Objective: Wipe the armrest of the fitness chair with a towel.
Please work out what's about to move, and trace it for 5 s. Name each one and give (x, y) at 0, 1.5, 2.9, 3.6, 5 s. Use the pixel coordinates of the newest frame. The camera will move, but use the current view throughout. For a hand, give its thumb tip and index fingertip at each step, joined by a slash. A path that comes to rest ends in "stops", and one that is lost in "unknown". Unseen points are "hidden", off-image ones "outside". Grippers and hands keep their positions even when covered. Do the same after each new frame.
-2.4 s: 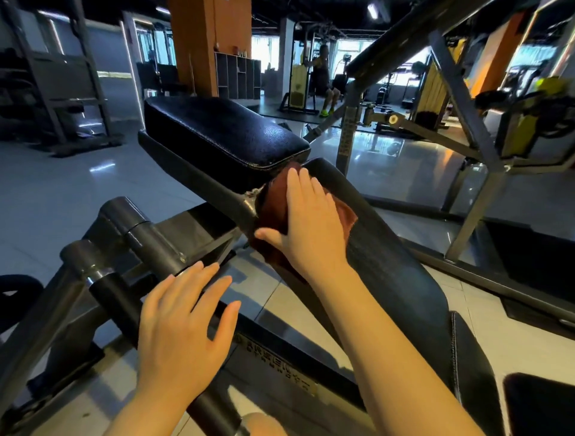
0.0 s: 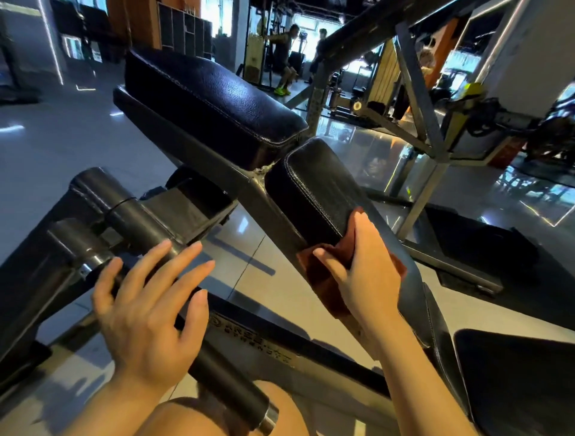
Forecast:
reddish-brown towel: (343, 268) (382, 269) (350, 246) (414, 309) (370, 269)
left hand: (201, 275)/(204, 259) (272, 320)/(245, 290) (277, 318)/(254, 286) (278, 320)/(251, 287) (283, 319)/(254, 286)
right hand: (315, 251)/(357, 217) (339, 295)/(366, 222) (315, 227)/(334, 184) (405, 264)/(402, 260) (325, 272)/(362, 221)

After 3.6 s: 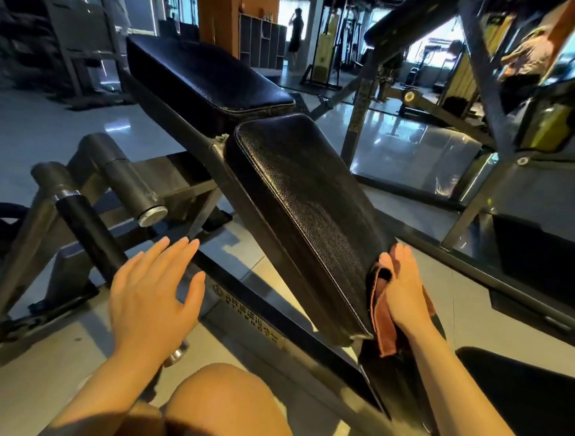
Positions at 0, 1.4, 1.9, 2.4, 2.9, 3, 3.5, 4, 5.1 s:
reddish-brown towel: (390, 306) (323, 247) (366, 318) (410, 391) (419, 428) outside outside outside outside
right hand: (382, 253)/(390, 253) (275, 243)/(318, 196) unknown

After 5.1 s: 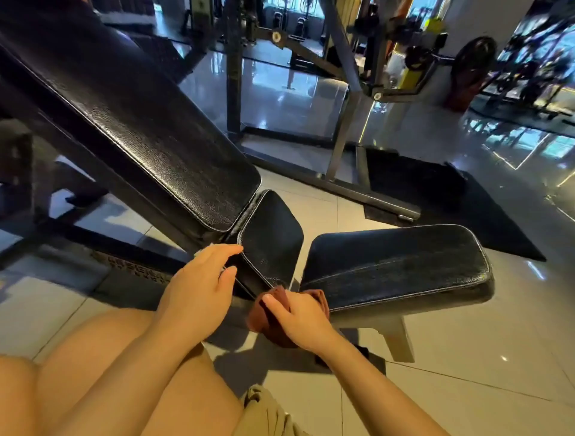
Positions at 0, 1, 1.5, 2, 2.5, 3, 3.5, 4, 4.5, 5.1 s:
reddish-brown towel: (280, 316) (212, 279) (181, 189) (194, 146) (135, 119) (157, 145) (112, 92) (40, 61) (176, 185) (65, 97)
left hand: (233, 263)/(243, 239) (208, 235)/(226, 232) (114, 181)/(113, 171) (63, 91)/(13, 53) (19, 92)/outside (17, 100)/outside outside outside outside outside
right hand: (264, 293)/(265, 307) (231, 271)/(230, 243) (173, 167)/(198, 153) (176, 98)/(201, 112) (93, 78)/(125, 58) (121, 125)/(164, 109) (64, 69)/(102, 49) outside (135, 208)/(178, 159) outside/(54, 24)

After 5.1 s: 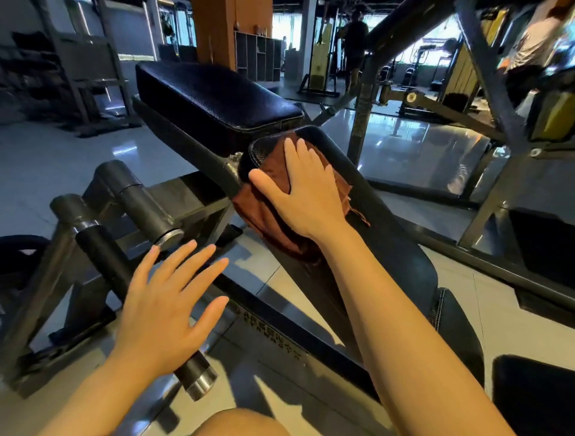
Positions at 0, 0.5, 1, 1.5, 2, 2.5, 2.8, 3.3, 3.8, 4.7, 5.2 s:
reddish-brown towel: (287, 200) (436, 358) (463, 407) (456, 369) outside outside outside outside outside outside outside
left hand: (222, 294)/(222, 261) (372, 356)/(360, 308) (414, 430)/(403, 366) (414, 403)/(395, 345) outside/(538, 406) outside outside/(547, 427) outside/(504, 422) outside/(558, 435) outside/(534, 428) outside
right hand: (256, 170)/(290, 136) (415, 345)/(427, 314) (441, 372)/(459, 340) (436, 333)/(453, 311) outside outside outside/(564, 425) outside outside outside outside

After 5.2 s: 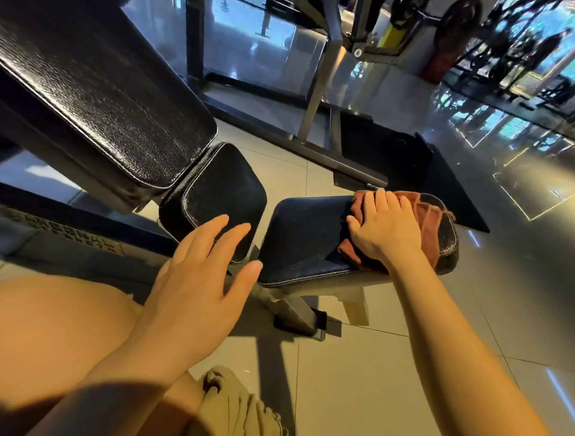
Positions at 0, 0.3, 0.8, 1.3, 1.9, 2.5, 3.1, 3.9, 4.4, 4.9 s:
reddish-brown towel: (395, 229) (308, 250) (290, 292) (262, 295) (266, 290) (277, 285) (308, 302) (384, 270) (387, 247) (285, 261)
left hand: (263, 254)/(250, 215) (233, 265)/(223, 218) (238, 282)/(236, 239) (271, 287)/(273, 250) (236, 253)/(251, 240) (240, 259)/(245, 253) (269, 286)/(274, 285) (352, 235)/(346, 216) (309, 224)/(309, 215) (200, 238)/(203, 229)
right hand: (351, 213)/(370, 201) (266, 240)/(275, 225) (318, 250)/(290, 249) (289, 216)/(262, 227) (326, 250)/(309, 252) (332, 228)/(324, 218) (368, 242)/(366, 235) (377, 207)/(391, 184) (362, 207)/(397, 185) (249, 248)/(259, 228)

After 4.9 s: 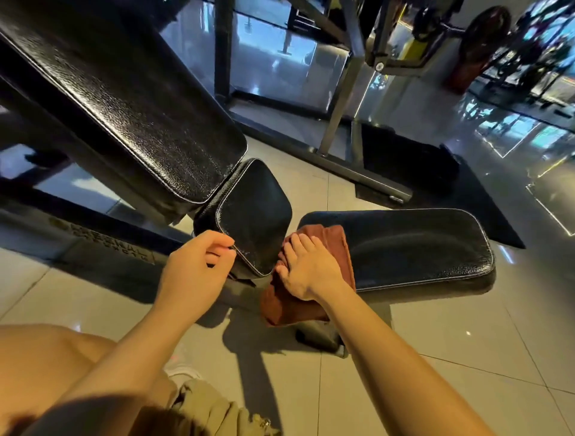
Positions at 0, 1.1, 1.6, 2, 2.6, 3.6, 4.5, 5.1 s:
reddish-brown towel: (310, 274) (268, 179) (224, 274) (274, 233) (272, 207) (256, 194) (63, 12) (199, 180)
left hand: (231, 251)/(234, 243) (125, 173)/(104, 133) (134, 158)/(128, 130) (271, 268)/(258, 213) (211, 245)/(212, 244) (62, 139)/(44, 100) outside outside
right hand: (275, 261)/(284, 241) (254, 172)/(259, 170) (245, 238)/(229, 230) (291, 218)/(251, 205) (251, 173)/(259, 170) (261, 153)/(245, 154) outside (165, 191)/(161, 141)

